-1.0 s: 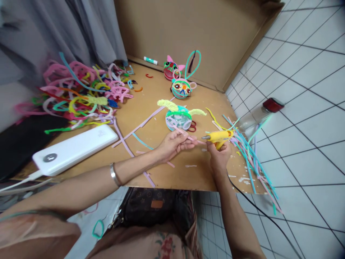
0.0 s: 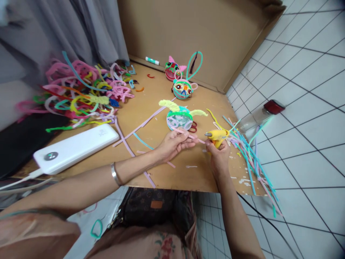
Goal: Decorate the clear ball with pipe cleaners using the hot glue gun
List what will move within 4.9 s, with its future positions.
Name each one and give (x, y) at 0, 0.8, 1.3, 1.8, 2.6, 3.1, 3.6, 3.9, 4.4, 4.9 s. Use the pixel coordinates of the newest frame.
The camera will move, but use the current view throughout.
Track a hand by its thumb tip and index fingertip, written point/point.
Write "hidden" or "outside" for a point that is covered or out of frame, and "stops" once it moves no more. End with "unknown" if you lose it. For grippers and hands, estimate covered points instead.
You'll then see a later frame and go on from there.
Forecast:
yellow hot glue gun: (218, 135) (208, 141) (217, 139) (216, 139) (217, 138) (218, 138) (218, 138) (219, 137) (222, 136) (219, 136)
pink pipe cleaner: (191, 137) (188, 173) (186, 159) (184, 157) stops
left hand: (192, 134)/(190, 136) (204, 158)/(197, 161) (196, 141)/(192, 146) (195, 139)/(190, 142) (195, 138)/(190, 144) (196, 139)/(191, 143) stops
right hand: (206, 141)/(212, 141) (199, 149)/(204, 145) (210, 142)/(216, 147) (209, 144)/(214, 148) (210, 142)/(215, 146) (212, 143)/(216, 147) (212, 143)/(216, 147) (212, 142)/(217, 147) (215, 139)/(220, 145) (216, 141)/(225, 139)

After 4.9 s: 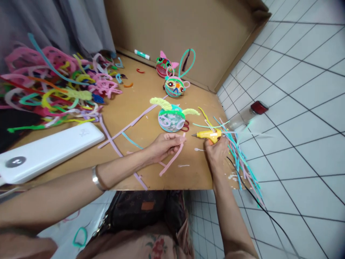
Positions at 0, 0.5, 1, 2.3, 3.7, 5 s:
pink pipe cleaner: (175, 157) (173, 157) (172, 154) (163, 145) (177, 116) (174, 118)
left hand: (189, 141)/(184, 145) (189, 142)/(184, 145) (186, 136)/(181, 141) (182, 131)/(177, 138) (178, 131)/(177, 134) (170, 119)/(168, 122)
right hand: (207, 140)/(216, 138) (205, 137)/(214, 139) (199, 137)/(197, 137) (179, 132)/(180, 136) (193, 117)/(193, 124) (191, 122)/(190, 124)

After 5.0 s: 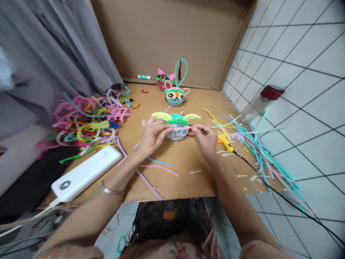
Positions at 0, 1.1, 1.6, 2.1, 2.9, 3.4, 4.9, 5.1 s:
right hand: (192, 127)/(192, 128) (190, 130)/(191, 132) (189, 127)/(191, 129) (187, 123)/(191, 125) (188, 125)/(189, 127) (187, 127)/(189, 128) (187, 129)/(189, 125) (185, 126)/(186, 123)

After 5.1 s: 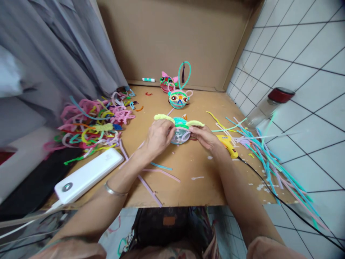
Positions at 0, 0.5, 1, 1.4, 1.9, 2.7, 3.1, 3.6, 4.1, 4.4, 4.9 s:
pink pipe cleaner: (179, 128) (178, 128) (170, 126) (172, 127) (176, 127) stops
left hand: (174, 128)/(174, 130) (178, 129)/(175, 130) (153, 127)/(156, 128) (162, 132)/(162, 123) unknown
right hand: (187, 130)/(188, 127) (178, 129)/(183, 120) (180, 128)/(185, 123) stops

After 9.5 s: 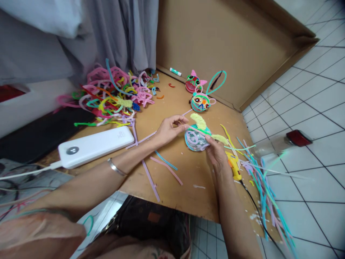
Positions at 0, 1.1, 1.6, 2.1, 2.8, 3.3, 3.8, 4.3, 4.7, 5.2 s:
pink pipe cleaner: (197, 131) (198, 131) (198, 133) (200, 134) (201, 133) (200, 133) (200, 133) (200, 134) (199, 136) (196, 141)
clear ball with green trim and yellow ears: (197, 138) (198, 139) (198, 138) (198, 139) (198, 138) (196, 137) (195, 137) (197, 138) (195, 136) (193, 133)
left hand: (189, 127)/(188, 125) (194, 132)/(188, 124) (192, 132)/(188, 133) (190, 133)/(186, 134) (187, 131)/(184, 132) (188, 131)/(184, 133) (187, 132)/(184, 133) (189, 131)/(186, 132) (188, 127)/(185, 129) (186, 128)/(185, 129)
right hand: (205, 136)/(205, 131) (205, 136)/(206, 131) (205, 136)/(204, 133) (212, 135)/(207, 135) (218, 132)/(213, 136) (219, 141)/(215, 144) (216, 142)/(214, 141) (213, 144)/(211, 148) (211, 146)/(208, 149) (205, 148)/(204, 151)

